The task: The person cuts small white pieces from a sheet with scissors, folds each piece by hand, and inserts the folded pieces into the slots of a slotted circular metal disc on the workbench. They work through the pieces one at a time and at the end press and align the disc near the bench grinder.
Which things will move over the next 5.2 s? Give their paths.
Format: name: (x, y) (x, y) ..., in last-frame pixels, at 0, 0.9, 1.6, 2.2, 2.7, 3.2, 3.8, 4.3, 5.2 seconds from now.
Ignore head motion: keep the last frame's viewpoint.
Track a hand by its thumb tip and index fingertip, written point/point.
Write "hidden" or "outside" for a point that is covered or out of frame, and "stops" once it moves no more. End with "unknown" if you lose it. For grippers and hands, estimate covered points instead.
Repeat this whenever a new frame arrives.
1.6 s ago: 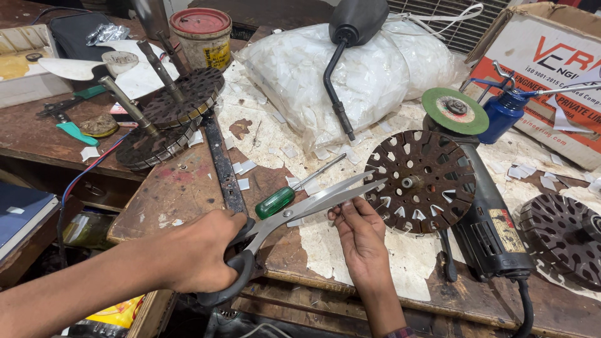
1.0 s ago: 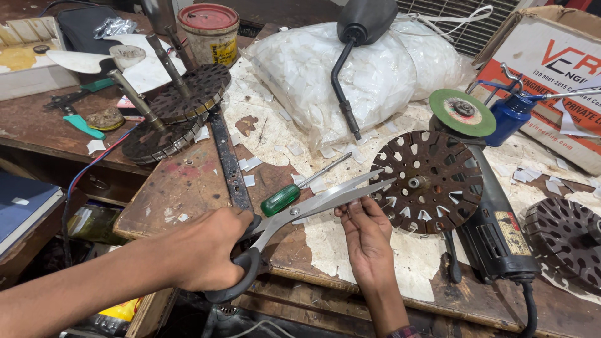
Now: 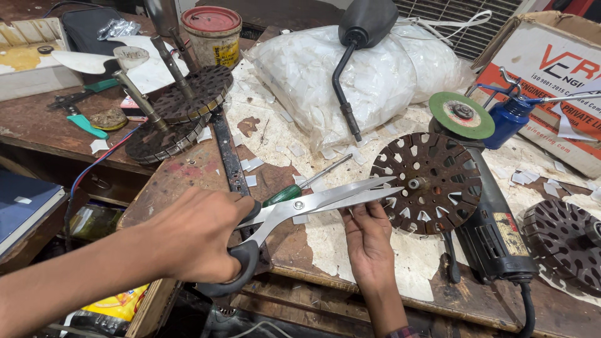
large black-handled scissors: (299, 206) (286, 194) (271, 162) (248, 174) (268, 189) (258, 181) (248, 175) (258, 199) (239, 190)
small white paper piece: hidden hidden (347, 196) (349, 193) (349, 194) (364, 192) (347, 198) stops
left hand: (234, 257)/(234, 223) (201, 207)/(229, 141) (200, 203)/(197, 149) (212, 224)/(187, 176) (198, 228)/(208, 155) (198, 230)/(196, 151) (192, 231)/(185, 157) (210, 249)/(194, 176) (202, 257)/(201, 185)
right hand: (358, 206)/(361, 191) (350, 209)/(358, 196) (355, 199)/(354, 191) (357, 195)/(356, 184) (354, 200)/(354, 188) (371, 198)/(370, 194) (357, 200)/(354, 197) (353, 200)/(345, 201) (351, 202)/(344, 201)

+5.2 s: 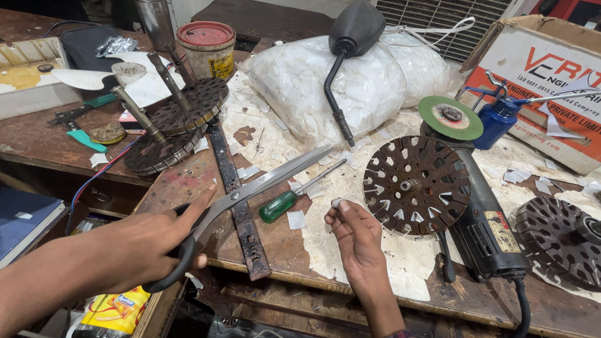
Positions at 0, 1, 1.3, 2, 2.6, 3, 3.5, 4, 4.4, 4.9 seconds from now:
large black-handled scissors: (235, 196) (267, 212) (271, 219) (277, 216) (282, 215) (280, 216) (282, 218) (284, 221) stops
left hand: (199, 262)/(198, 193) (243, 275)/(233, 217) (241, 279)/(234, 220) (248, 277)/(243, 216) (252, 274)/(246, 214) (254, 275)/(246, 214) (223, 270)/(246, 227) (235, 273)/(252, 233) (234, 270)/(252, 230) (251, 272)/(251, 234)

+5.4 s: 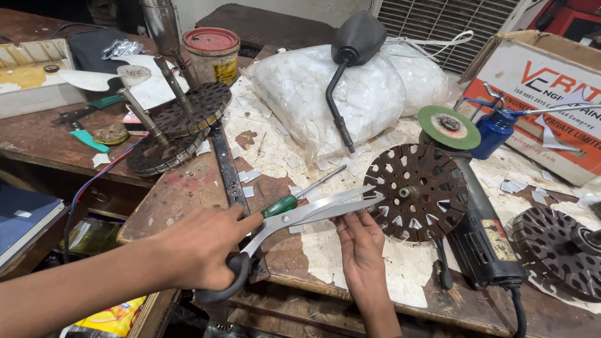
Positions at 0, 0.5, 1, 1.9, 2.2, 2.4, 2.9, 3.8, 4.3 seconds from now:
large black-handled scissors: (285, 219) (289, 217) (289, 220) (268, 173) (253, 185) (245, 185) (247, 167) (283, 225) (278, 221)
left hand: (231, 266)/(251, 224) (236, 262)/(262, 212) (234, 274)/(250, 226) (227, 227)/(222, 189) (215, 235)/(215, 188) (231, 250)/(212, 201) (221, 233)/(227, 181) (241, 274)/(254, 213) (220, 263)/(248, 200)
right hand: (350, 211)/(350, 200) (353, 211)/(352, 200) (353, 212)/(351, 203) (348, 206)/(343, 205) (346, 207)/(344, 205) (345, 207)/(344, 204) (346, 208)/(344, 204) (340, 227)/(348, 209) (341, 229)/(348, 211)

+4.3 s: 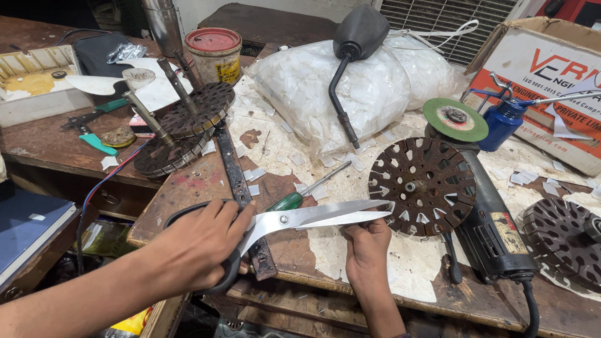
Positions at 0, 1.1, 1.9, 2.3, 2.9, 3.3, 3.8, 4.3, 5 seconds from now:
large black-handled scissors: (283, 219) (273, 210) (280, 214) (284, 215) (286, 224) (293, 225) (298, 231) (298, 233) (302, 222)
left hand: (226, 261)/(253, 198) (216, 249)/(236, 177) (225, 255)/(247, 196) (236, 257)/(254, 198) (228, 271)/(261, 225) (241, 278)/(265, 233) (257, 282)/(269, 246) (254, 289)/(268, 249) (242, 259)/(250, 208)
right hand: (347, 225)/(354, 207) (341, 222)/(343, 211) (341, 223)/(340, 211) (343, 226)/(340, 212) (343, 224)/(344, 208) (349, 220)/(351, 205) (353, 222)/(358, 207) (353, 224)/(358, 207) (357, 214)/(368, 203)

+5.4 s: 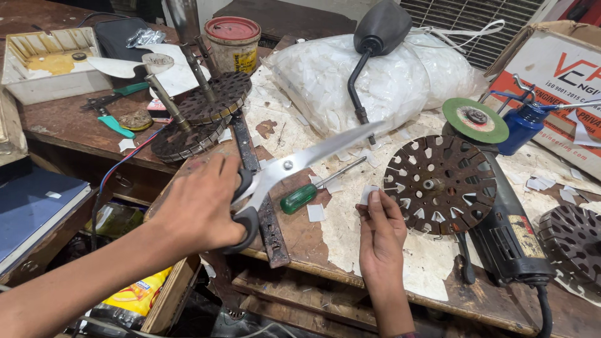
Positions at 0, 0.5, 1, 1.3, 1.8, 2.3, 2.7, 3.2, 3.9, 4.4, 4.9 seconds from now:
large black-handled scissors: (287, 165) (280, 177) (272, 171) (260, 169) (272, 167) stops
small white paper piece: (368, 194) (365, 196) (365, 193) (362, 191) (360, 190) (353, 195) (353, 198) (353, 191) (351, 190) stops
left hand: (239, 219)/(232, 170) (228, 219)/(232, 160) (226, 211)/(240, 170) (221, 207)/(236, 166) (242, 160)/(256, 155) (344, 191)/(343, 182) (345, 198)/(343, 190) (348, 186)/(340, 184) (343, 189)/(339, 186) stops
right hand: (377, 198)/(376, 194) (375, 198)/(374, 193) (373, 198)/(371, 191) (369, 198)/(369, 192) (367, 196)/(367, 191) (360, 201)/(360, 192) (358, 203)/(357, 196) (363, 196)/(362, 188) (358, 198)/(357, 188) (357, 201)/(356, 192) (356, 199)/(351, 190)

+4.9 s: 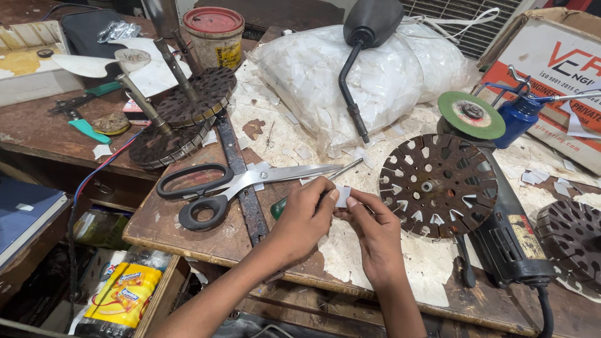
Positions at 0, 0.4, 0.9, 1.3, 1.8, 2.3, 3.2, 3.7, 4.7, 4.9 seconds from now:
small white paper piece: (343, 196) (349, 199) (354, 207) (354, 208) (352, 204) (344, 199) (340, 209) (344, 211) (353, 215) (347, 219)
left hand: (339, 190)/(333, 194) (339, 204)/(337, 195) (337, 219)/(345, 205) (331, 224)/(347, 203) (348, 218)/(340, 213) (337, 203)/(333, 195) (334, 209)/(333, 207) (336, 231)/(362, 203) (345, 236)/(348, 226) (344, 226)/(339, 221)
right hand: (353, 203)/(347, 193) (359, 202)/(352, 200) (356, 210)/(355, 203) (353, 210)/(351, 205) (363, 202)/(354, 203) (351, 208)/(348, 198) (346, 214)/(346, 206) (367, 213)/(367, 205) (360, 225)/(354, 215) (356, 226)/(343, 216)

